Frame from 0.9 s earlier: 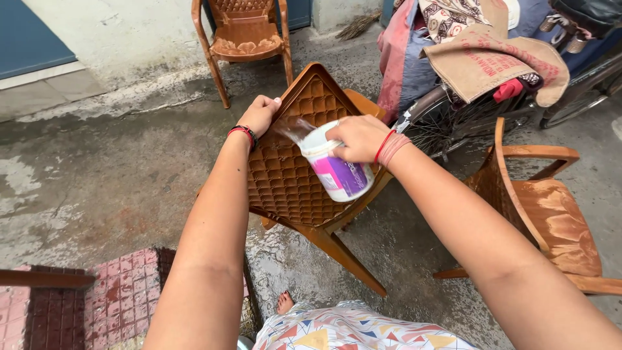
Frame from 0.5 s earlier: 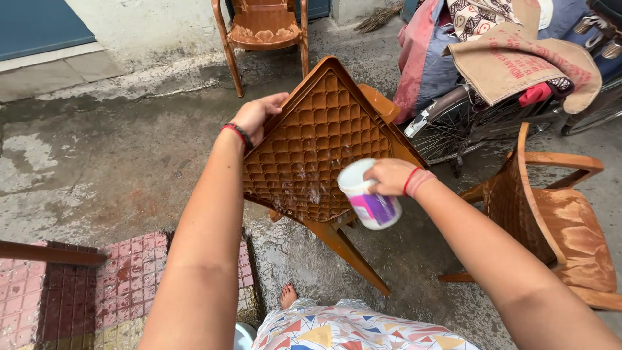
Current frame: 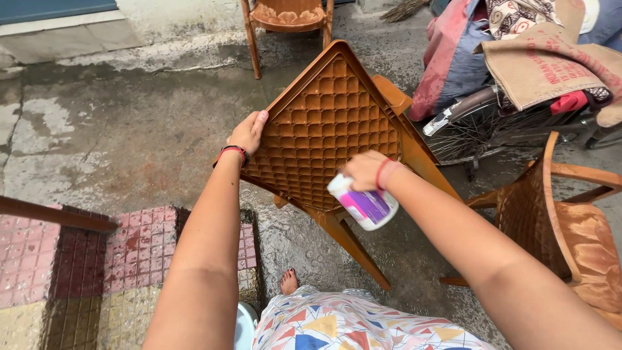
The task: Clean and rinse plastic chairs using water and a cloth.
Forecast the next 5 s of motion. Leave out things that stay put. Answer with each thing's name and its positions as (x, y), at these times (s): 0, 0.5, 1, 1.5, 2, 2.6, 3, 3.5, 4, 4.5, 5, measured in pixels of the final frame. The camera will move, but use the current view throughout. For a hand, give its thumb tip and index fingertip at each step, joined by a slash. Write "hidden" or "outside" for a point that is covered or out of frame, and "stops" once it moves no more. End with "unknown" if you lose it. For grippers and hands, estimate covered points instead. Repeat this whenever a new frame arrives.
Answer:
brown plastic chair: (332, 165) (334, 161) (336, 164) (335, 164) (342, 166) (343, 165) (343, 167) (346, 166) (349, 172) (352, 176) (332, 190)
white and purple paint tub: (363, 199) (325, 171) (401, 188) (426, 175) (429, 202) (424, 203) (426, 208) (430, 209) (424, 205) (410, 205) (407, 238)
left hand: (263, 112)/(265, 116) (264, 111)/(265, 115) (262, 110)/(262, 114) (262, 111)/(262, 113) (264, 111)/(263, 114) (264, 112)/(263, 114) (264, 112)/(262, 116) (262, 114)/(259, 119) (266, 117)/(264, 120) (283, 130)/(270, 128) (253, 172)/(263, 150)
right hand: (355, 187)/(352, 181) (329, 174)/(329, 164) (384, 166)/(384, 164) (409, 155)/(419, 149) (409, 179)/(416, 175) (400, 179)/(411, 175) (403, 185)/(412, 180) (408, 186)/(419, 182) (398, 186)/(411, 182) (386, 188)/(398, 183) (385, 216)/(401, 213)

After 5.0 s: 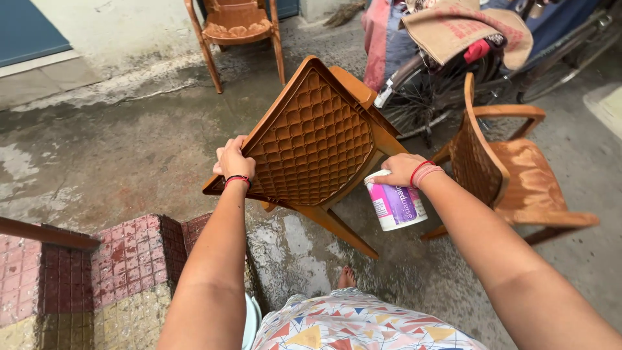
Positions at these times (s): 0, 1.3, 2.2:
brown plastic chair: (323, 163) (314, 273) (270, 348)
white and purple paint tub: (396, 199) (417, 301) outside
left hand: (245, 164)/(251, 142) (270, 249)/(260, 237) outside
right hand: (373, 182)/(387, 179) (404, 287)/(408, 276) outside

